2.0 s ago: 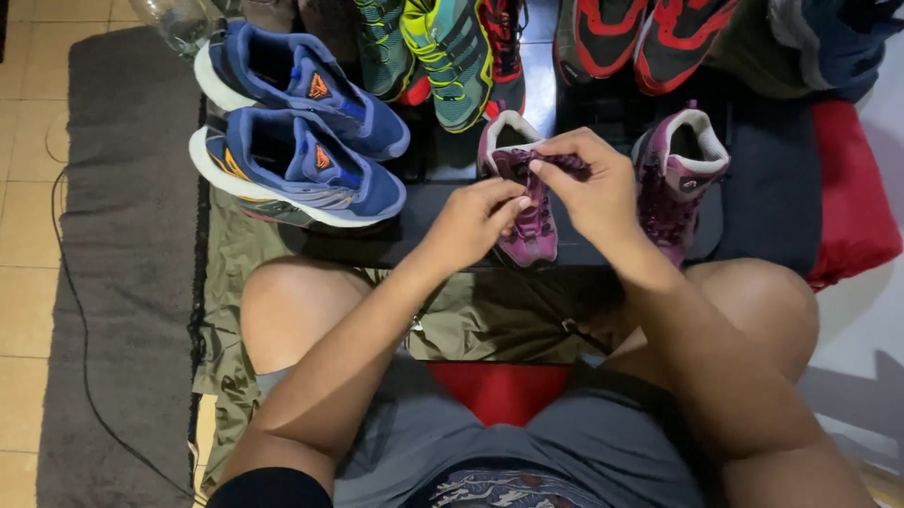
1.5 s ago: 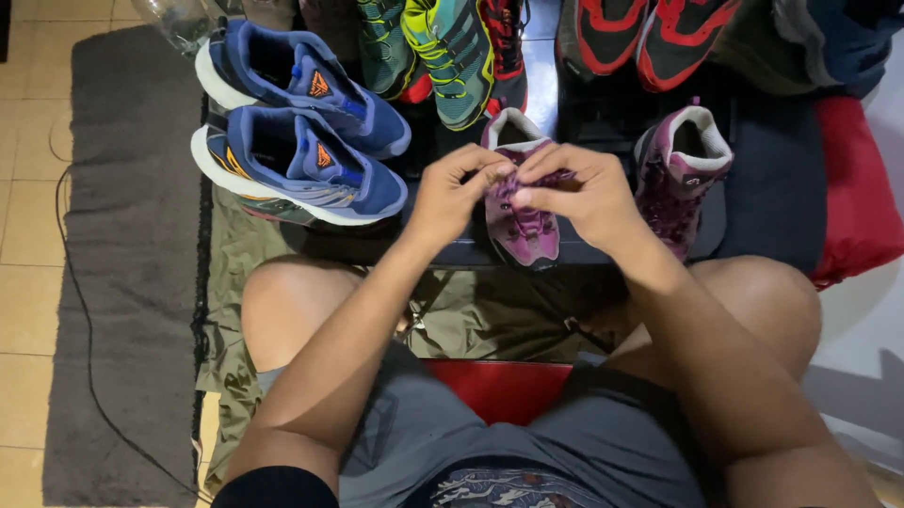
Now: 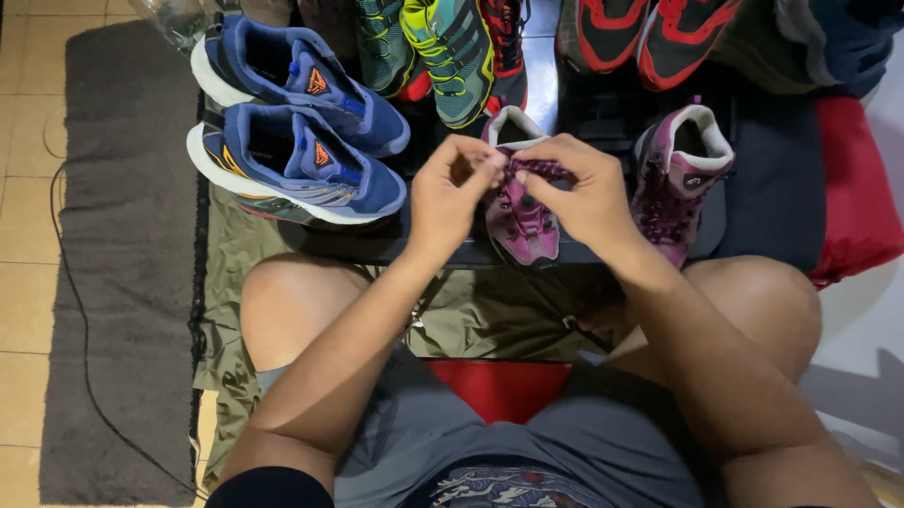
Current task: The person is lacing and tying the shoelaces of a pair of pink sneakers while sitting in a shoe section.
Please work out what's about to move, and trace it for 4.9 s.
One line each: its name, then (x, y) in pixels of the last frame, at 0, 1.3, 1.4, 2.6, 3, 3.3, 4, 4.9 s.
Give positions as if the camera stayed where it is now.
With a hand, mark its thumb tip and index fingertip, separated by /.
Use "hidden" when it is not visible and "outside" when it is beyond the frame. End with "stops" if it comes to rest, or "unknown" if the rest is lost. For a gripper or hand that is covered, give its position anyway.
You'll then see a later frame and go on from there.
left hand: (494, 161)/(494, 155) (503, 157)/(499, 144) (496, 160)/(507, 135) (495, 170)/(506, 167) (500, 168)/(504, 159) (503, 167)/(508, 161) (507, 170)/(514, 157) (502, 182)/(510, 172)

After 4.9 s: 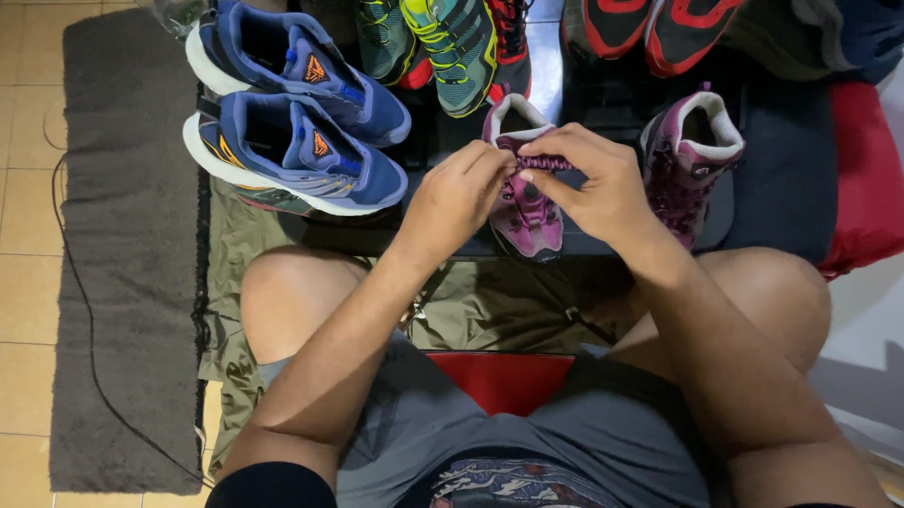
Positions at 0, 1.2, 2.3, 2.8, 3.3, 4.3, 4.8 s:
pink high-top sneaker: (524, 188) (527, 184) (528, 192) (520, 224) (515, 227) (520, 222) (464, 191)
pink high-top sneaker: (686, 172) (686, 172) (686, 172) (686, 172) (686, 172) (686, 172) (673, 188)
left hand: (504, 171)/(512, 161) (519, 186)/(518, 164) (523, 191)/(531, 169) (512, 213)/(517, 201) (522, 220)/(524, 189) (516, 199)/(511, 178) (443, 160)/(448, 132)
right hand: (521, 167)/(520, 149) (528, 186)/(533, 169) (582, 123)/(588, 93) (542, 166)/(554, 152) (543, 168)/(542, 177) (543, 181)/(548, 162) (655, 152)/(689, 115)

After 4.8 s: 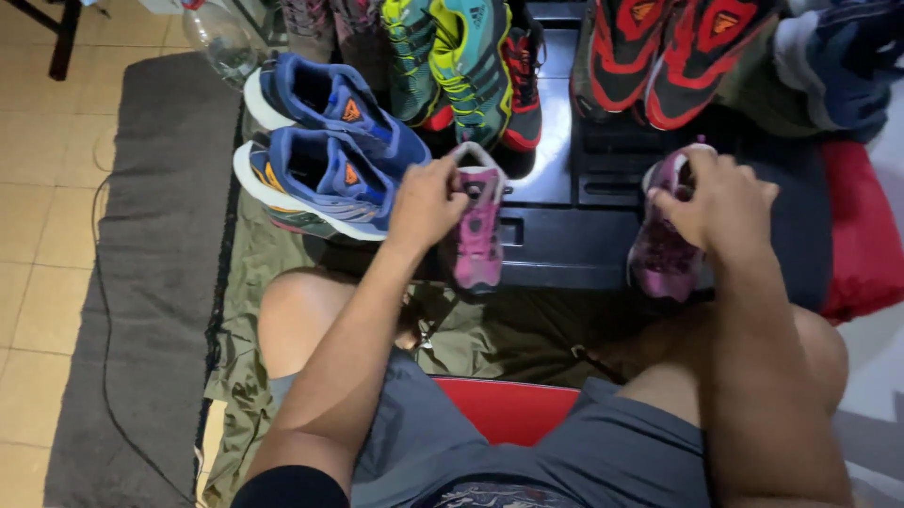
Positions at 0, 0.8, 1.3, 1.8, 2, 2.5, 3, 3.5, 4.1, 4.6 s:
pink high-top sneaker: (476, 223) (458, 213) stops
pink high-top sneaker: (670, 229) (560, 249) (557, 252) (554, 246) (553, 243) (553, 241) (554, 227) stops
left hand: (458, 194)/(464, 170) (542, 250)/(555, 211) (533, 253)/(543, 236) (528, 249)/(543, 230) (529, 252)/(540, 228) (542, 242)/(538, 224) (537, 218)/(551, 181) (529, 207)/(537, 183) (533, 243)/(543, 224) (547, 214)/(545, 215)
right hand: (654, 196)/(684, 164) (594, 203)/(591, 195) (590, 211)/(579, 200) (574, 239)/(579, 230) (580, 209)/(579, 207) (564, 231)/(580, 223) (573, 252)/(566, 238) (570, 205)/(569, 195) (577, 203)/(584, 190) (556, 245)/(560, 200)

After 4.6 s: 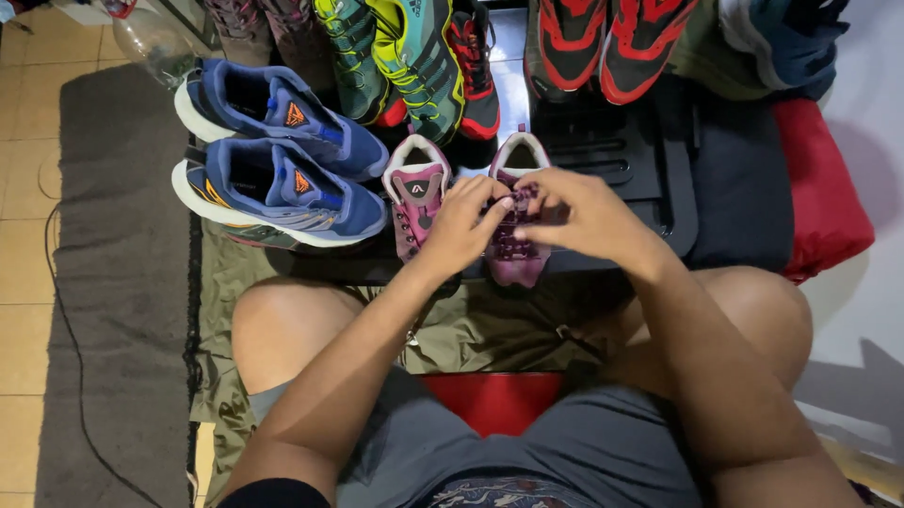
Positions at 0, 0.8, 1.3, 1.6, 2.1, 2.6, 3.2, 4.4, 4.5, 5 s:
left hand: (508, 203)/(506, 204) (495, 194)/(500, 190) (458, 175)/(460, 176) (395, 150)/(404, 152) (378, 134)/(391, 129) (486, 190)/(492, 158) (496, 209)/(487, 168) (511, 248)/(497, 187) (510, 246)/(497, 191) (506, 258)/(514, 219)
right hand: (520, 234)/(519, 188) (509, 196)/(507, 183) (519, 185)/(514, 182) (535, 175)/(536, 179) (526, 178)/(539, 189) (603, 168)/(618, 147) (529, 196)/(540, 184) (562, 229)/(573, 234) (555, 240)/(563, 243) (548, 260)/(554, 274)

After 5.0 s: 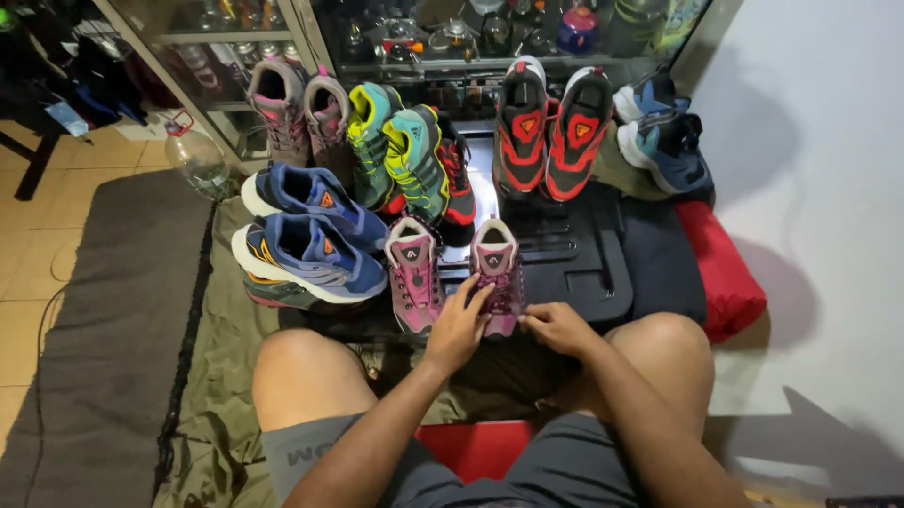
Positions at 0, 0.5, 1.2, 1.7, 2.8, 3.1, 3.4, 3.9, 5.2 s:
pink high-top sneaker: (497, 278) (505, 297) (511, 308) (490, 315) (491, 330) (489, 325) (487, 330) (488, 330) (493, 335)
left hand: (488, 317)/(494, 284) (497, 351)/(498, 311) (515, 320)/(484, 287) (482, 335)/(461, 313) outside outside/(475, 497) (470, 335)/(465, 333) (469, 307)/(466, 294) (473, 306)/(471, 301)
right hand: (521, 320)/(528, 332) (523, 313)/(519, 323) (558, 321)/(548, 329) (575, 277)/(559, 283) (494, 306)/(498, 304) (476, 306)/(485, 304) (469, 290)/(483, 275) (482, 298)/(482, 281) (479, 302)/(483, 292)

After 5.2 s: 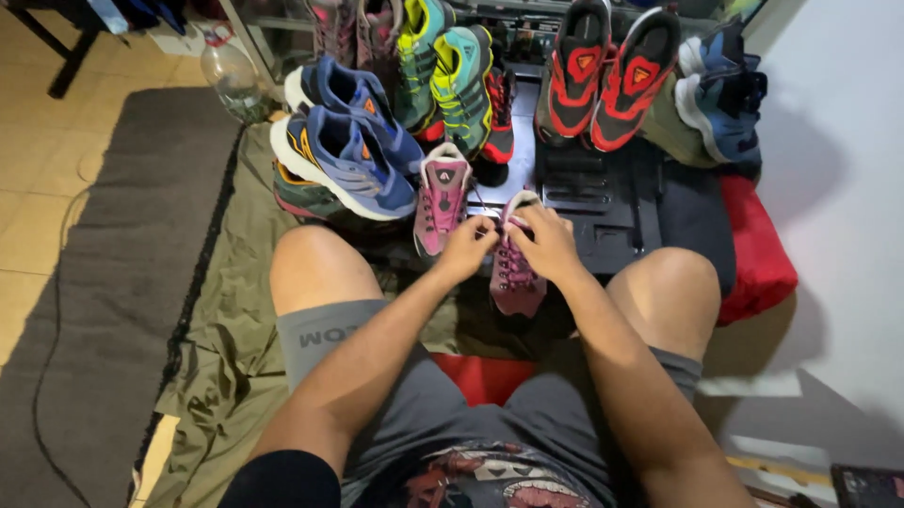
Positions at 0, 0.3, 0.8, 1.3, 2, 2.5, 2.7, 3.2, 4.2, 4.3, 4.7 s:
left hand: (497, 236)/(496, 231) (479, 211)/(483, 213) (390, 181)/(395, 171) (513, 278)/(513, 224) (498, 265)/(501, 215) (498, 264)/(501, 216) (501, 262)/(502, 224) (492, 266)/(494, 236) (491, 268)/(496, 234) (493, 269)/(495, 234) (491, 268)/(480, 230)
right hand: (507, 226)/(511, 218) (508, 224)/(511, 210) (520, 245)/(539, 197) (544, 237)/(542, 207) (516, 250)/(514, 241) (514, 273)/(516, 286) (530, 242)/(540, 236) (525, 251)/(531, 242) (548, 267)/(560, 268) (556, 241)/(564, 236) (502, 252)/(497, 238)

